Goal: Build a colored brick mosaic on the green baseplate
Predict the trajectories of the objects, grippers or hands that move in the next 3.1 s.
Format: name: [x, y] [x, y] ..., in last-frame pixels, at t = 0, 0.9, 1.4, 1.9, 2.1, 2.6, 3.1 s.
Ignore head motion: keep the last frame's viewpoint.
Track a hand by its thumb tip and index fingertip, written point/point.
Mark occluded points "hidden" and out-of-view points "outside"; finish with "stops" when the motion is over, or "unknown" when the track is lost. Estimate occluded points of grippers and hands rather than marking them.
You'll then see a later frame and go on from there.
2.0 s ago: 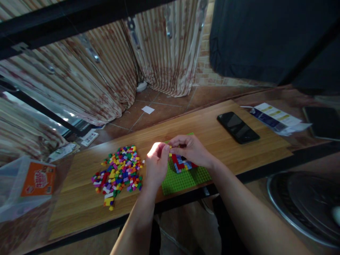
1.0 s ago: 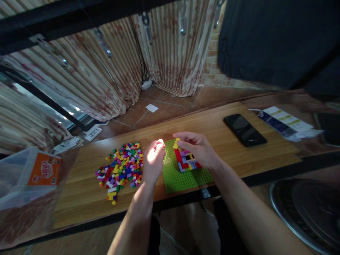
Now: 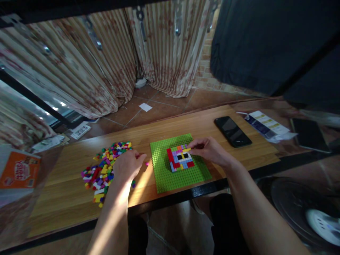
left hand: [144, 155]/[140, 161] [172, 154]/[171, 148] [176, 153]/[173, 148] stops

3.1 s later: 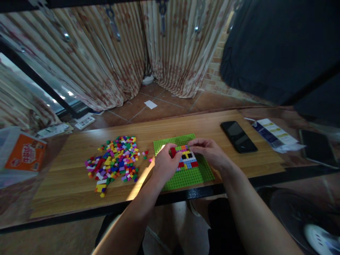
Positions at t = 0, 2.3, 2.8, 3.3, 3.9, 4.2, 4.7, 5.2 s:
right hand: [190, 149]/[190, 147] [106, 193]/[106, 195] [99, 196]/[101, 197] [123, 173]/[120, 175] [115, 181]/[113, 178] [111, 181]/[110, 174] [113, 177]/[115, 173] [120, 154]/[121, 163]

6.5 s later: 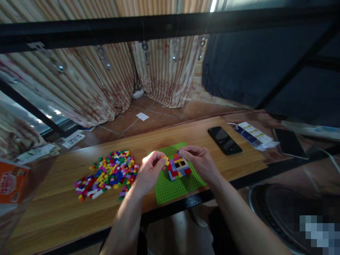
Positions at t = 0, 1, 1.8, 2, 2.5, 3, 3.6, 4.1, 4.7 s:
right hand: [179, 152]/[178, 154] [182, 158]/[178, 159] [183, 156]/[181, 157] [183, 156]/[182, 155] [181, 156]/[182, 151] [181, 154]/[181, 152] [170, 161]/[167, 164] [186, 156]/[183, 157] [183, 158]/[181, 157]

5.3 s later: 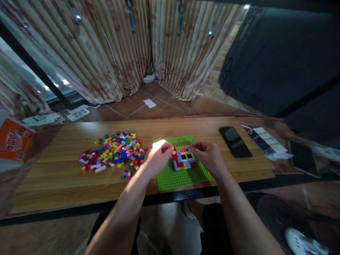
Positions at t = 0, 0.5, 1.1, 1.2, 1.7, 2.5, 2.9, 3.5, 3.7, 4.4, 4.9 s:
left hand: [172, 149]/[171, 155] [172, 151]/[175, 153] [176, 152]/[177, 149] [176, 152]/[176, 150] [174, 150]/[174, 151] [173, 149]/[172, 149] [172, 149]/[172, 149] [172, 149]/[172, 149] [173, 149]/[173, 149] stops
right hand: [190, 148]/[190, 149] [189, 148]/[191, 147] [178, 150]/[175, 151] [178, 150]/[175, 153] [190, 146]/[186, 147] [192, 150]/[190, 148] [193, 150]/[191, 145] [192, 148]/[191, 144] [192, 148]/[190, 143] [189, 143]/[187, 144] [186, 143]/[182, 147]

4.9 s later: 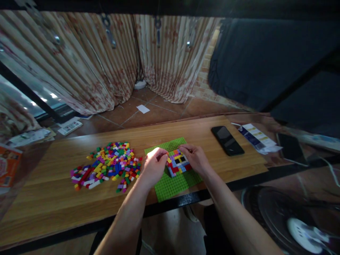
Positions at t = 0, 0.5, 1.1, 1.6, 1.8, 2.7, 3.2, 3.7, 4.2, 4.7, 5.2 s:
left hand: [167, 156]/[170, 157] [168, 153]/[170, 150] [170, 154]/[170, 149] [167, 153]/[170, 151] stops
right hand: [181, 147]/[177, 151] [181, 144]/[176, 145] [180, 149]/[177, 150] [189, 154]/[184, 153] [188, 154]/[183, 154] [184, 155]/[182, 156] [186, 153]/[185, 155] [185, 151]/[184, 154] [184, 152]/[182, 152] [183, 152]/[182, 152] [182, 151]/[180, 151]

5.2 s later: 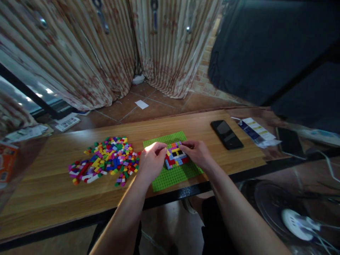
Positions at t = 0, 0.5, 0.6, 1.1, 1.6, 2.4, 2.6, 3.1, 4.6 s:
yellow brick: [168, 152] [173, 148] [174, 149] [183, 149] [182, 149] [181, 147] [184, 149] hidden hidden
left hand: [165, 149]/[168, 148] [173, 149]/[174, 146] [172, 149]/[174, 145] [164, 151]/[163, 145] [166, 153]/[166, 146] [166, 153]/[166, 146] [167, 151]/[167, 145] [154, 147]/[155, 143] [151, 158]/[153, 154]
right hand: [180, 145]/[178, 146] [174, 152]/[171, 151] [176, 152]/[173, 151] [185, 152]/[184, 150] [183, 153]/[182, 149] [181, 152]/[181, 148] [185, 141]/[184, 146] [182, 145]/[183, 141] [159, 155]/[153, 150]

